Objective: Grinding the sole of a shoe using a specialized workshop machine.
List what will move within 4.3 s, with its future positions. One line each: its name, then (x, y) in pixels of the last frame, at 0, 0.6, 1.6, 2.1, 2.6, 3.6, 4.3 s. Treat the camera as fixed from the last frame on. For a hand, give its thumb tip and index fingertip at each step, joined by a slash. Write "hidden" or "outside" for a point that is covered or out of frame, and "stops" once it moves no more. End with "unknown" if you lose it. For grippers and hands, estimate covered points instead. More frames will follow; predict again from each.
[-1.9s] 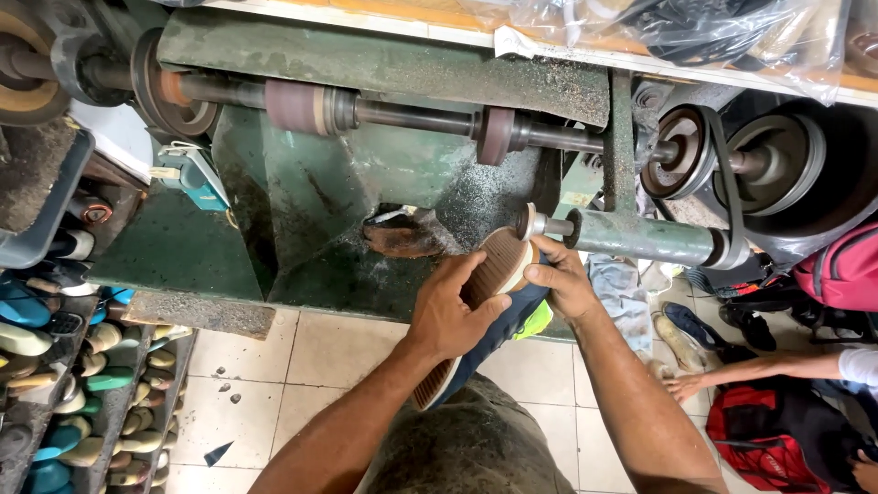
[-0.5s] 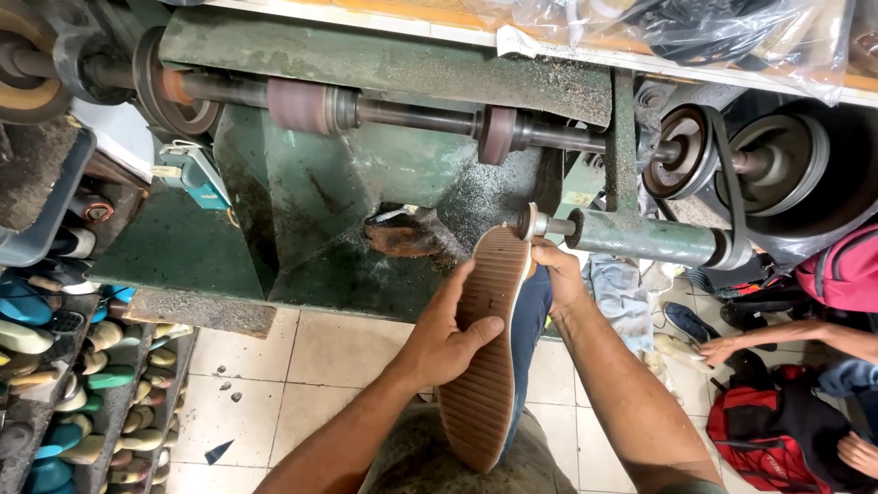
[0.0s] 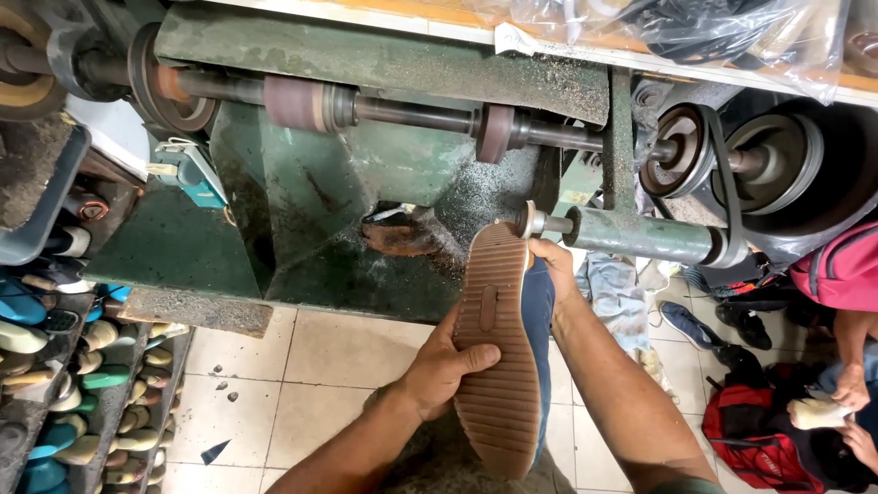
navy blue shoe with brown ribbed sole: (501, 343) (517, 333) (517, 296) (506, 280) (493, 269) (480, 275) (497, 247)
left hand: (494, 352)/(491, 302) (502, 334)/(495, 291) (510, 286)/(495, 261) (501, 264)/(494, 239) (490, 250)/(488, 228) (508, 311)/(482, 262) (509, 307)/(501, 260)
right hand: (530, 245)/(510, 250) (523, 229)/(521, 239) (543, 251)/(544, 262) (550, 261)/(548, 272) (517, 210)/(512, 223) (483, 314)/(526, 277) (485, 302)/(539, 282)

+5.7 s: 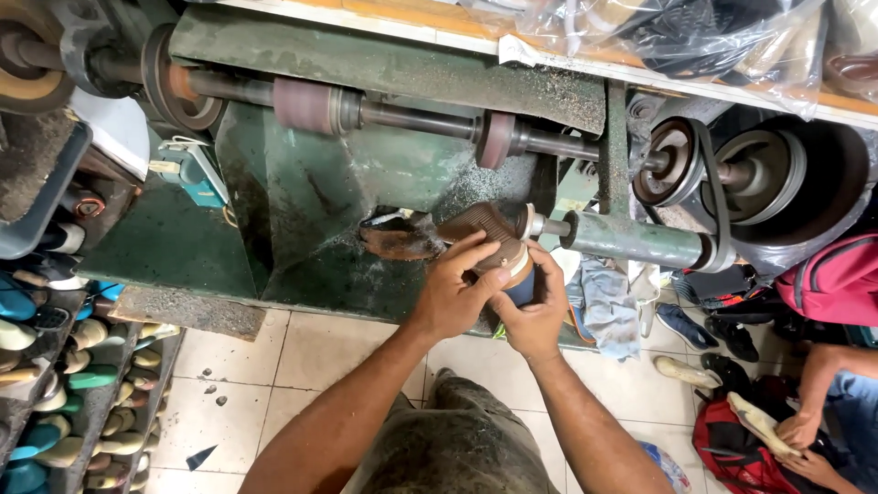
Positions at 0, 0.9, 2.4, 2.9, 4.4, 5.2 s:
navy blue shoe with brown ribbed sole: (487, 244) (473, 264) (481, 298) (475, 315) (500, 348) (520, 301)
left hand: (509, 273)/(498, 242) (489, 284)/(499, 247) (489, 290)/(501, 249) (497, 294)/(501, 250) (480, 368)/(474, 300) (506, 318)/(496, 271)
right hand: (484, 287)/(532, 251) (506, 284)/(531, 244) (527, 272)/(510, 240) (533, 266)/(509, 243) (530, 252)/(508, 247) (531, 250)/(516, 242)

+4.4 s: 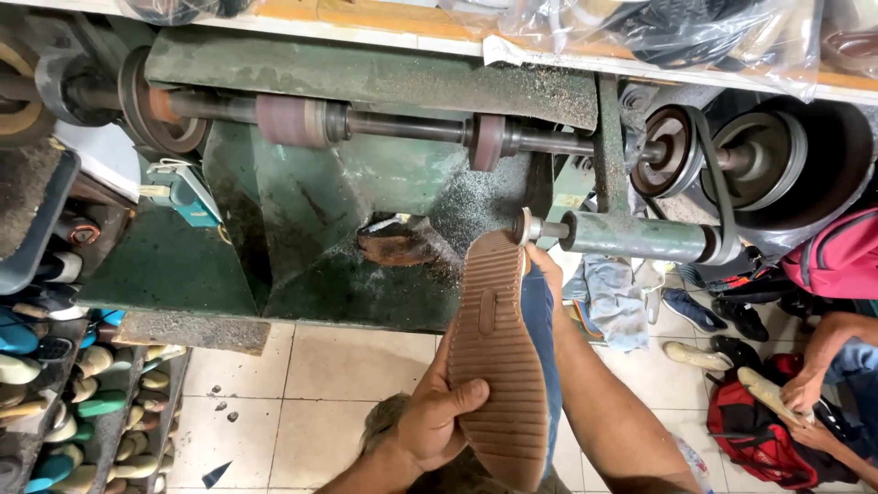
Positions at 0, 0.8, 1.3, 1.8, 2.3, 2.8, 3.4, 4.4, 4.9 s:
navy blue shoe with brown ribbed sole: (503, 354) (521, 305) (482, 296) (496, 293) (496, 283) (495, 276) (491, 269) (488, 262) (486, 257)
left hand: (483, 380)/(474, 309) (507, 328)/(493, 279) (471, 312)/(449, 270) (493, 331)/(468, 264) (489, 312)/(467, 249) (491, 317)/(465, 248) (488, 308)/(468, 244) (490, 290)/(467, 250) (493, 279)/(465, 250)
right hand: (528, 252)/(506, 248) (530, 251)/(514, 243) (519, 296)/(523, 264) (536, 287)/(540, 260) (535, 273)/(542, 250) (532, 264)/(545, 245) (527, 257)/(539, 242) (520, 245)/(529, 251) (509, 236)/(506, 228)

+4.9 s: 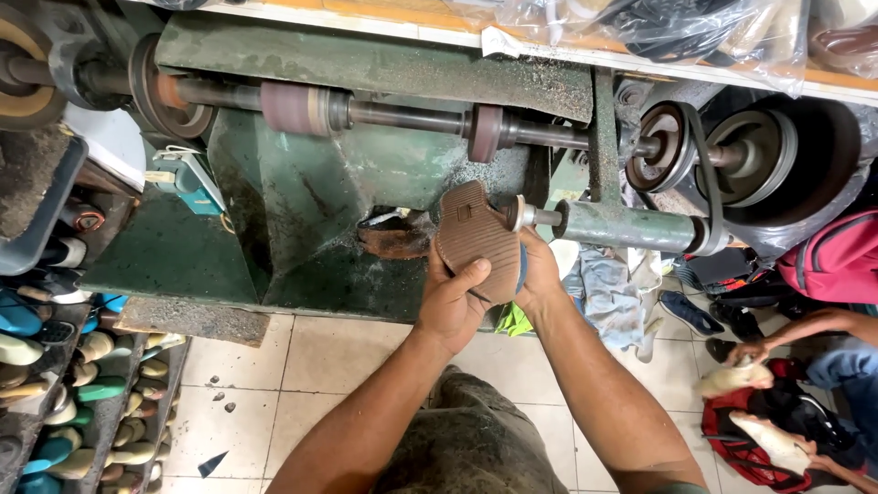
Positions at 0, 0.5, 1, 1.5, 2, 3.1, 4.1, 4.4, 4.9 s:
navy blue shoe with brown ribbed sole: (479, 242) (475, 240) (474, 237) (474, 234) (474, 226) (473, 253) (485, 323) (495, 306) (499, 306)
left hand: (484, 261)/(458, 232) (484, 247)/(451, 225) (482, 237)/(448, 222) (483, 226)/(448, 216) (487, 212)/(448, 211) (481, 279)/(437, 230) (484, 404)/(449, 312) (499, 376)/(462, 293) (500, 376)/(462, 293)
right hand: (502, 223)/(500, 215) (495, 215)/(483, 214) (498, 220)/(483, 222) (494, 219)/(478, 220) (492, 211)/(476, 214) (499, 247)/(503, 225) (520, 323)/(524, 267) (530, 293)/(528, 248) (533, 295)/(528, 249)

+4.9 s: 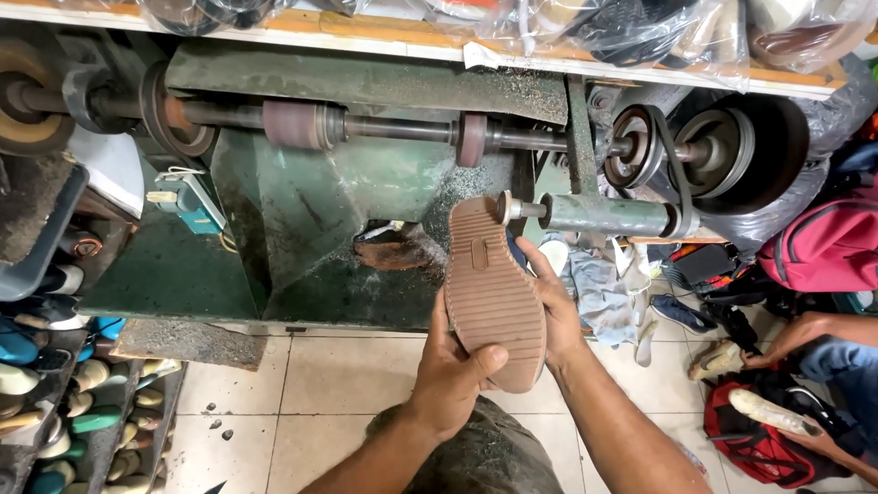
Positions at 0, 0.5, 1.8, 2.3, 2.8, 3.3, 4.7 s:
navy blue shoe with brown ribbed sole: (494, 291) (477, 254) (469, 236) (468, 235) (466, 235) (467, 223) (474, 318)
left hand: (498, 346)/(459, 280) (467, 282)/(452, 235) (470, 238)/(441, 222) (470, 230)/(438, 221) (470, 221)/(434, 228) (472, 207)/(449, 221) (462, 389)/(432, 312)
right hand: (524, 280)/(518, 240) (510, 242)/(516, 220) (490, 220)/(481, 216) (491, 213)/(476, 217) (487, 218)/(471, 227) (486, 220)/(473, 232) (506, 305)/(514, 263)

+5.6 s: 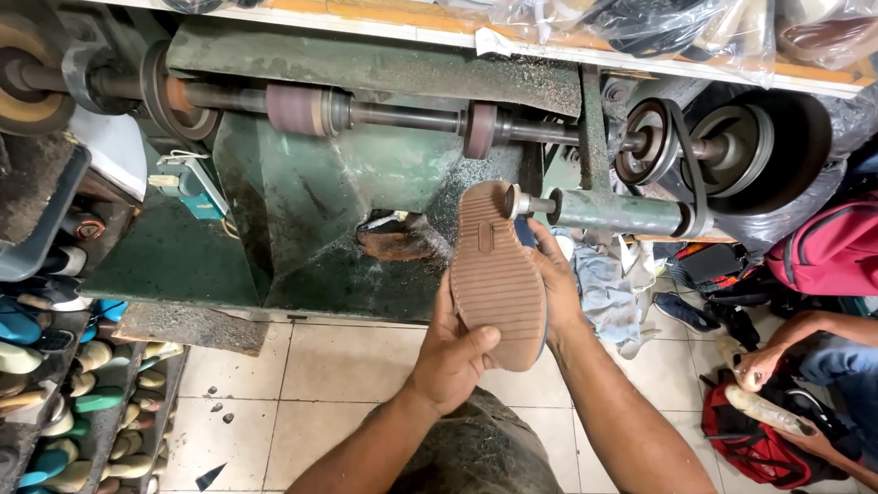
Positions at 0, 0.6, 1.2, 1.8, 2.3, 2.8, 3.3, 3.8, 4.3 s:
navy blue shoe with brown ribbed sole: (498, 274) (481, 238) (455, 260) (371, 290) (413, 348) (478, 396) (498, 428) (461, 361) (431, 314)
left hand: (493, 331)/(467, 264) (468, 265)/(452, 221) (424, 309)/(427, 239) (316, 259)/(274, 229) (420, 370)/(396, 303) (471, 399)/(449, 326) (470, 417)/(464, 340) (444, 358)/(423, 294) (412, 303)/(396, 261)
right hand: (524, 249)/(528, 224) (509, 213)/(510, 212) (500, 246)/(493, 226) (462, 341)/(441, 308) (491, 385)/(484, 311) (567, 401)/(525, 342) (579, 415)/(565, 343) (546, 418)/(504, 374) (505, 463)/(467, 421)

